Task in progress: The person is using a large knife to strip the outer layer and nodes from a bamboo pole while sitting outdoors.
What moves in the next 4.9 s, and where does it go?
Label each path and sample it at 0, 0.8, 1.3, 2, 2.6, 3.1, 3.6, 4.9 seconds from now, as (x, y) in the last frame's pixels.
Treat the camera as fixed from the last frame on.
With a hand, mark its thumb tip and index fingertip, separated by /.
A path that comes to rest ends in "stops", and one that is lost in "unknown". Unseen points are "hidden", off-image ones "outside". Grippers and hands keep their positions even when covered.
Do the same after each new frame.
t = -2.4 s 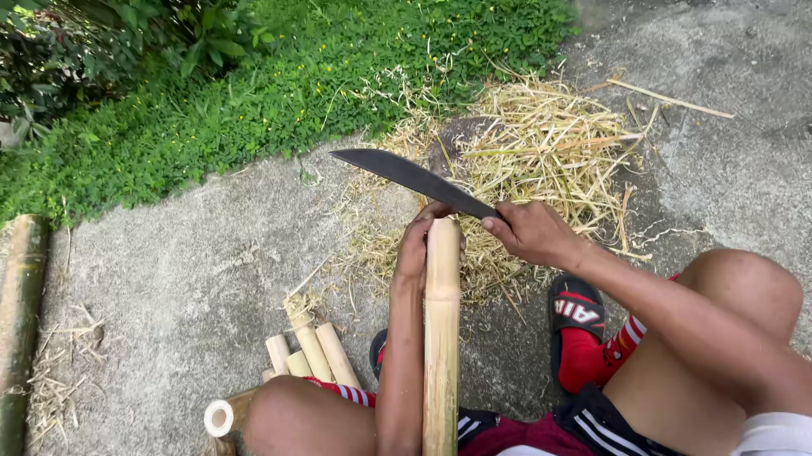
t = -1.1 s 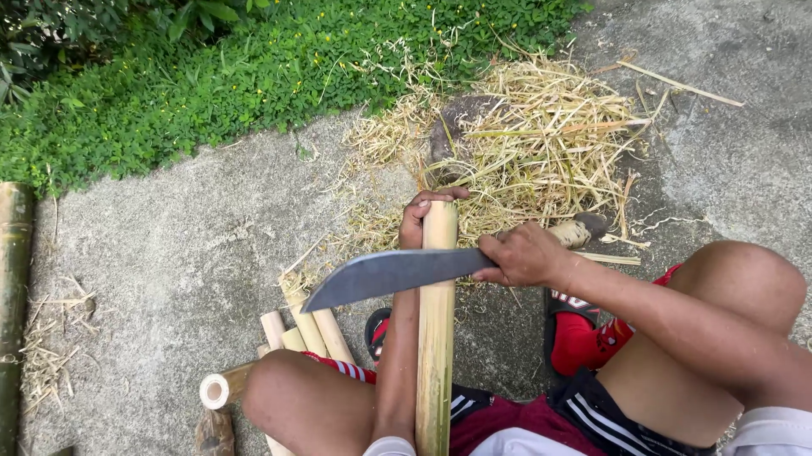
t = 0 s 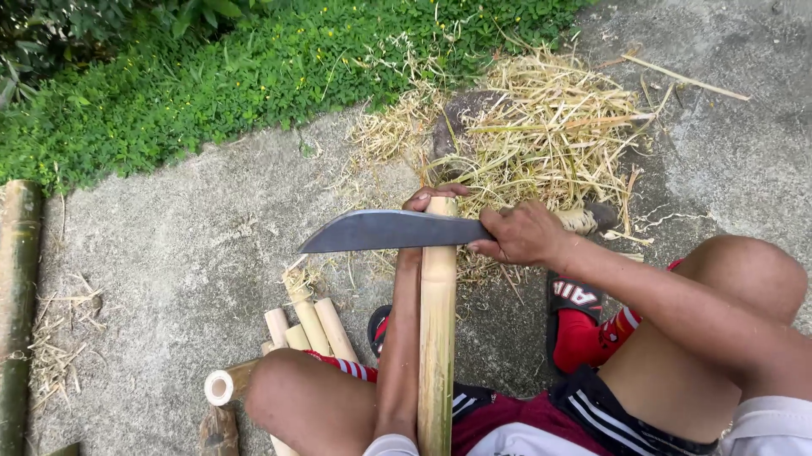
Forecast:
large machete with wrapped handle: (444, 231) (449, 226) (444, 237) (441, 203) (439, 221) (435, 259) (434, 219) (436, 228)
left hand: (425, 197)/(445, 200) (430, 198)/(448, 198) (428, 198)/(448, 199) (424, 192)/(440, 197) (414, 187)/(431, 189) (410, 198)/(431, 195) (411, 195)/(427, 194) (418, 196)/(436, 188)

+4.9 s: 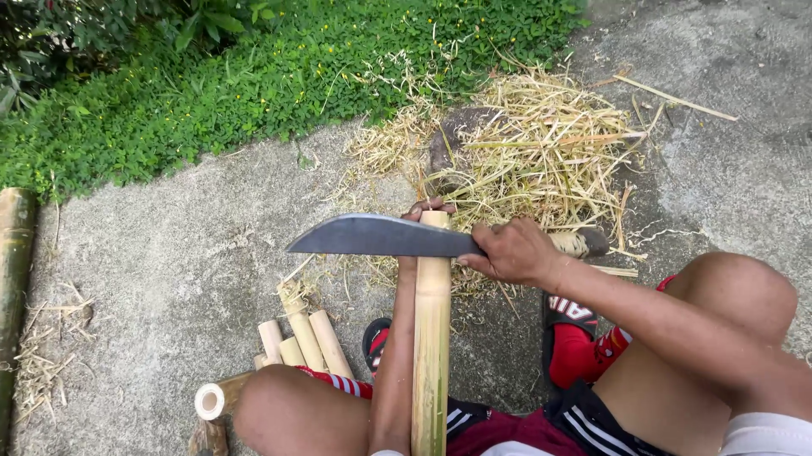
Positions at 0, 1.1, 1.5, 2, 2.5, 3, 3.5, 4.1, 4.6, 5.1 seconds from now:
large machete with wrapped handle: (434, 242) (437, 225) (442, 272) (448, 263) (441, 248) (446, 250) (444, 248) (440, 257) (446, 244) (441, 276)
left hand: (416, 210)/(434, 202) (414, 207)/(432, 199) (422, 197)/(442, 200) (424, 200)/(447, 206) (420, 196)/(442, 204) (422, 197)/(443, 204) (421, 198)/(442, 205) (416, 200)/(439, 205) (423, 202)/(451, 199) (420, 203)/(443, 208)
right hand: (463, 256)/(491, 240) (480, 247)/(493, 255) (467, 288)/(487, 264) (473, 284)/(494, 261) (468, 264)/(494, 242) (471, 268)/(493, 244) (470, 258)/(494, 241) (467, 268)/(495, 247) (471, 268)/(494, 244) (471, 277)/(496, 258)

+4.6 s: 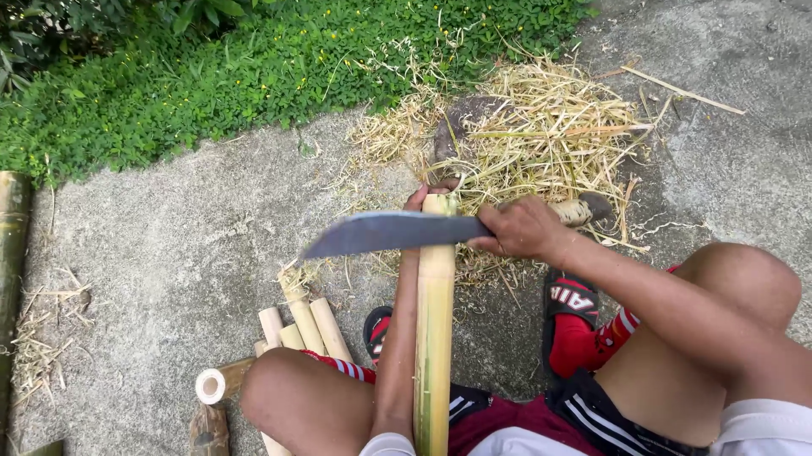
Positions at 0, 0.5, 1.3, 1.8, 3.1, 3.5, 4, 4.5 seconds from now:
large machete with wrapped handle: (444, 229) (439, 262) (443, 213) (445, 241) (448, 252) (445, 223) (448, 228) (443, 266)
right hand: (470, 254)/(493, 230) (469, 263)/(494, 244) (469, 232)/(496, 215) (473, 261)/(500, 238) (473, 269)/(498, 242) (472, 238)/(498, 221) (475, 254)/(499, 232) (471, 266)/(497, 247)

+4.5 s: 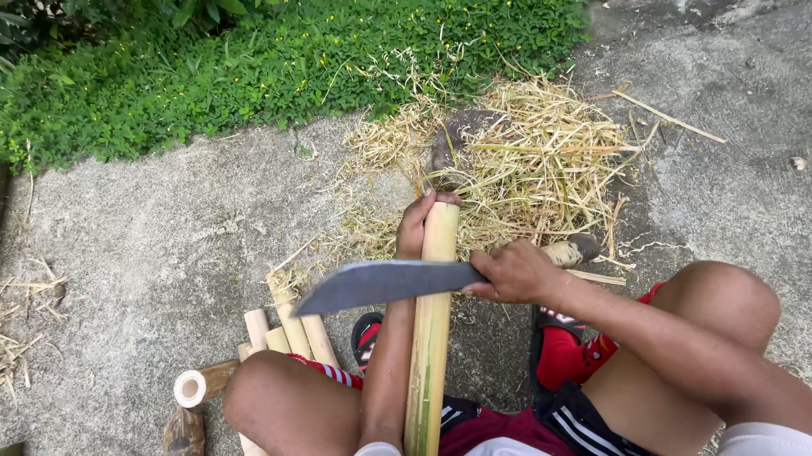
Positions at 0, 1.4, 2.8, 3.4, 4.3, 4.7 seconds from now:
large machete with wrapped handle: (438, 276) (447, 253) (441, 263) (445, 246) (485, 134) (567, 126)
left hand: (427, 192)/(450, 201) (426, 188)/(454, 202) (425, 194)/(448, 208) (424, 189)/(446, 200) (423, 185)/(447, 181) (459, 296)/(427, 248)
right hand: (467, 277)/(492, 260) (471, 277)/(494, 253) (467, 274)/(487, 249) (469, 274)/(493, 250) (507, 177)/(518, 204) (560, 146)/(546, 179)

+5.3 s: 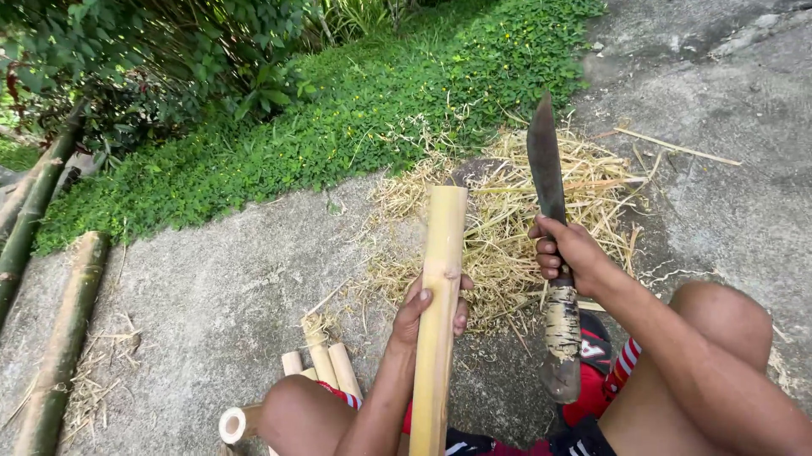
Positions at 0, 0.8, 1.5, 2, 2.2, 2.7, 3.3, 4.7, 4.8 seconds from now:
large machete with wrapped handle: (553, 213) (470, 238) (465, 265) (460, 283) (466, 253) (480, 207) (514, 201) (559, 235) (550, 240)
long pale shaved bamboo pole: (433, 361) (441, 360) (451, 362) (449, 368) (452, 373) (455, 371) (445, 361) (232, 220) (241, 191)
left hand: (425, 292)/(455, 267) (439, 263)/(452, 251) (471, 296)/(468, 277) (475, 292)/(449, 254) (477, 299)/(451, 259) (479, 305)/(444, 257) (474, 290)/(447, 260) (180, 155)/(207, 152) (189, 141)/(212, 149)
right hand: (540, 220)/(536, 236) (500, 262)/(516, 263) (487, 277)/(508, 252) (483, 293)/(507, 272) (489, 272)/(510, 255) (502, 230)/(523, 234) (527, 214)/(516, 247) (548, 228)/(546, 225) (544, 238)/(544, 238)

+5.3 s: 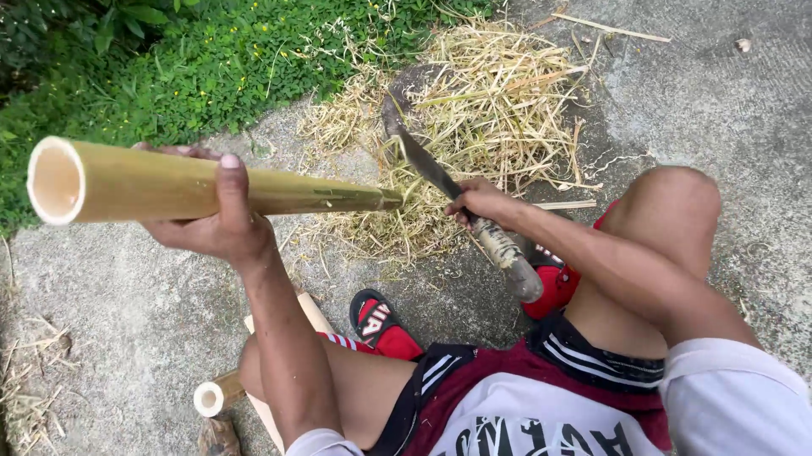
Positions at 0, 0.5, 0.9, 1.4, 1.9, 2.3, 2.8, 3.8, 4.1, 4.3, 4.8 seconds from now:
large machete with wrapped handle: (459, 196) (535, 175) (487, 173) (421, 192) (359, 201) (398, 179) (399, 187) (418, 166) (340, 202) (383, 179) (421, 166)
long pale shaved bamboo pole: (260, 191) (290, 169) (302, 157) (353, 173) (372, 170) (376, 175) (362, 174) (340, 174) (351, 167) (344, 173) (329, 177)
left hand: (225, 160)/(134, 154) (249, 154)/(172, 161) (186, 143)/(119, 136) (280, 191)/(233, 169) (293, 214)/(233, 213) (283, 204)/(225, 210) (262, 198)/(205, 217) (233, 183)/(182, 200) (239, 178)/(187, 202) (232, 185)/(188, 208) (217, 185)/(162, 204)
right hand: (452, 208)/(449, 205) (525, 177)/(522, 180) (497, 203)/(488, 210) (453, 239)/(443, 216) (427, 253)/(416, 215) (436, 222)/(434, 200) (439, 223)/(434, 200) (450, 206)/(447, 207) (411, 239)/(397, 213) (424, 214)/(419, 203) (452, 207)/(448, 200)

